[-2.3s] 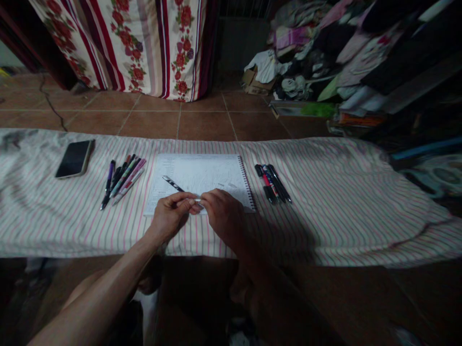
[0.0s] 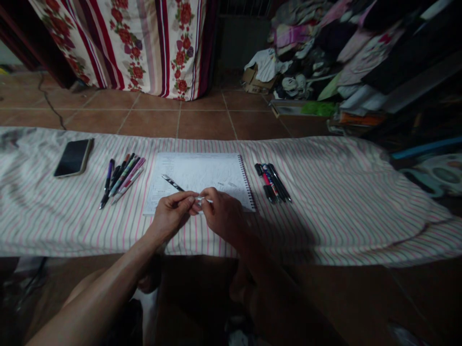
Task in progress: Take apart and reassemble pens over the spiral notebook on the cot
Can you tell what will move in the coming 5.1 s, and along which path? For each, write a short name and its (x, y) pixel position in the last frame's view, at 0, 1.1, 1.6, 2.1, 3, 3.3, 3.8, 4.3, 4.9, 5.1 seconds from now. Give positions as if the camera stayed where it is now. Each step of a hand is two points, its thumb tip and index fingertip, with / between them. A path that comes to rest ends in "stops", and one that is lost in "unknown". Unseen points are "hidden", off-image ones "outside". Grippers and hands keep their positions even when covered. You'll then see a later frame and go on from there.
white pen refill: (204, 200) (203, 199) (203, 200) (201, 200) (200, 200) (202, 199) (198, 200) (208, 180) (216, 187) (217, 187)
left hand: (198, 199)/(198, 196) (197, 200)/(196, 196) (199, 200)/(196, 197) (200, 201)/(196, 198) (201, 203)/(199, 199) (201, 203)/(200, 199) (199, 200)/(199, 199) (192, 192)/(188, 189) (197, 195)/(197, 191) (198, 195)/(195, 190)
right hand: (205, 200)/(202, 196) (204, 201)/(201, 198) (204, 201)/(202, 200) (204, 200)/(201, 199) (205, 201)/(202, 196) (205, 201)/(201, 197) (204, 195)/(201, 185) (197, 194)/(201, 185) (203, 188)/(199, 194) (202, 189)/(198, 193)

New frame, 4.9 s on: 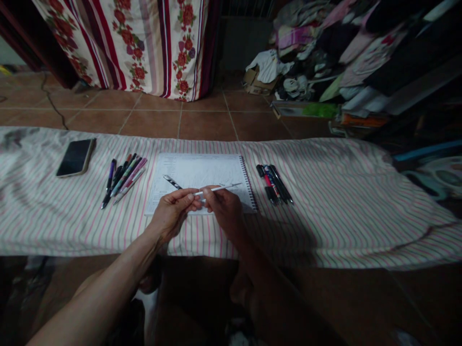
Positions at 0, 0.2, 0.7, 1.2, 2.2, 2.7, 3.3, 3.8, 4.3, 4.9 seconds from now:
white pen refill: (218, 188) (219, 188) (221, 188) (221, 188) (220, 187) (228, 186) (224, 187) stops
black and white pen barrel: (174, 184) (174, 184) (174, 184) (174, 184) (174, 184) (178, 187) (184, 190) (185, 191) (188, 192) (190, 194)
left hand: (199, 196)/(199, 192) (200, 196)/(197, 191) (199, 198)/(196, 194) (199, 198)/(195, 197) (197, 196)/(197, 191) (183, 197)/(191, 193) (183, 192)/(190, 190) (184, 193)/(192, 189) (187, 194)/(195, 190) (188, 195)/(196, 191)
right hand: (204, 189)/(200, 195) (204, 190)/(200, 194) (203, 192)/(200, 193) (203, 192)/(200, 194) (206, 188)/(204, 191) (215, 186)/(213, 189) (213, 187)/(211, 190) (212, 188)/(209, 190) (210, 189)/(207, 192) (207, 190)/(206, 192)

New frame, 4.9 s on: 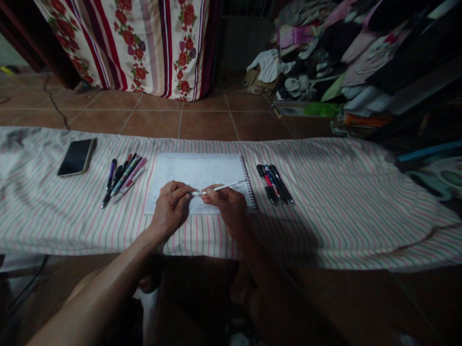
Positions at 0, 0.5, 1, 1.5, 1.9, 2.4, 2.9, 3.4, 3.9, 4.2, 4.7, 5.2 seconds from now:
white pen refill: (223, 186) (223, 186) (222, 186) (220, 187) (222, 187) (225, 187) (223, 187) (220, 185) (220, 177) (212, 175) (184, 169) (175, 173)
black and white pen barrel: (190, 193) (192, 194) (191, 193) (191, 192) (195, 193) (195, 194) (195, 194) (194, 194) (191, 192) (186, 192) (177, 189) (174, 184)
left hand: (188, 194)/(195, 191) (189, 195)/(195, 190) (192, 195)/(197, 191) (190, 198)/(200, 189) (195, 195)/(199, 189) (195, 196)/(201, 191) (196, 197)/(203, 192) (193, 197)/(203, 187) (195, 194)/(197, 185) (191, 191)/(192, 189) (171, 175)/(175, 166) (171, 178)/(176, 176)
right hand: (207, 189)/(206, 191) (207, 189)/(206, 191) (209, 188)/(209, 190) (210, 188)/(210, 190) (209, 187)/(209, 190) (210, 188)/(209, 191) (207, 190)/(205, 191) (206, 186)/(204, 188) (208, 183)/(193, 180) (197, 184)/(188, 179) (176, 183)/(171, 185) (171, 187)/(172, 172)

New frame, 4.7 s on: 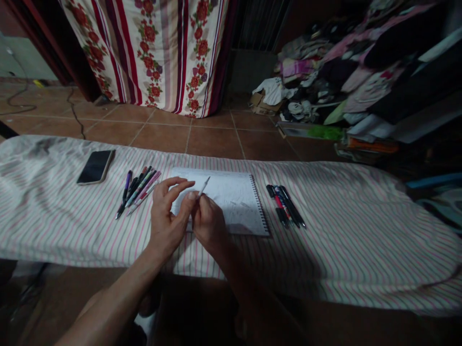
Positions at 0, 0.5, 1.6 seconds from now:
white pen refill: (204, 187) (194, 190) hidden
black and white pen barrel: (195, 207) (193, 201) (186, 210)
left hand: (194, 194)/(197, 185) (191, 195)/(195, 194) (190, 214)/(195, 207)
right hand: (194, 200)/(188, 201) (188, 203)/(189, 188) (192, 200)/(187, 200)

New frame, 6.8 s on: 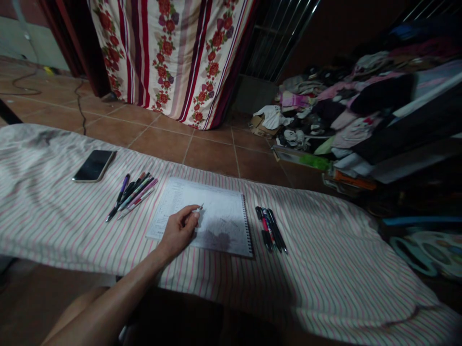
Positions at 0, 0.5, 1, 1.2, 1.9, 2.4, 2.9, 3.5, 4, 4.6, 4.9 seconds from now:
black and white pen barrel: (195, 213) (197, 214) (196, 215) (197, 214) (201, 217) (200, 218) (205, 220) (198, 248) hidden hidden hidden
small pen tip cone: hidden hidden hidden hidden (226, 217) (230, 213) (233, 212) (252, 249) hidden hidden hidden
left hand: (201, 214)/(201, 210) (203, 215)/(204, 211) (203, 214)/(203, 210) (204, 214)/(202, 209) (208, 218)/(206, 214) (208, 219)/(207, 215) (213, 221)/(211, 217) (210, 261)/(209, 243) unknown

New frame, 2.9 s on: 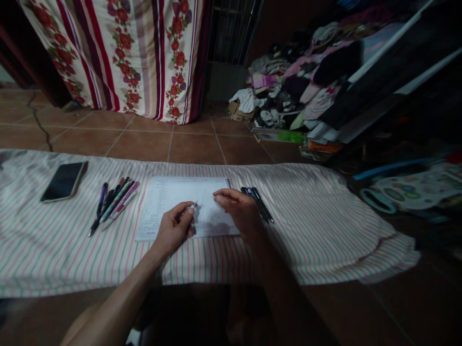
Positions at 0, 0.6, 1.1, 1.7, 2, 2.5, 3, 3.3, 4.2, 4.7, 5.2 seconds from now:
black and white pen barrel: (191, 210) (182, 237) hidden hidden hidden hidden hidden hidden hidden hidden hidden
small pen tip cone: (215, 196) (230, 225) hidden hidden hidden hidden hidden hidden hidden hidden hidden
left hand: (198, 209)/(197, 206) (193, 245)/(194, 230) unknown
right hand: (216, 197)/(215, 197) (232, 230)/(226, 218) unknown

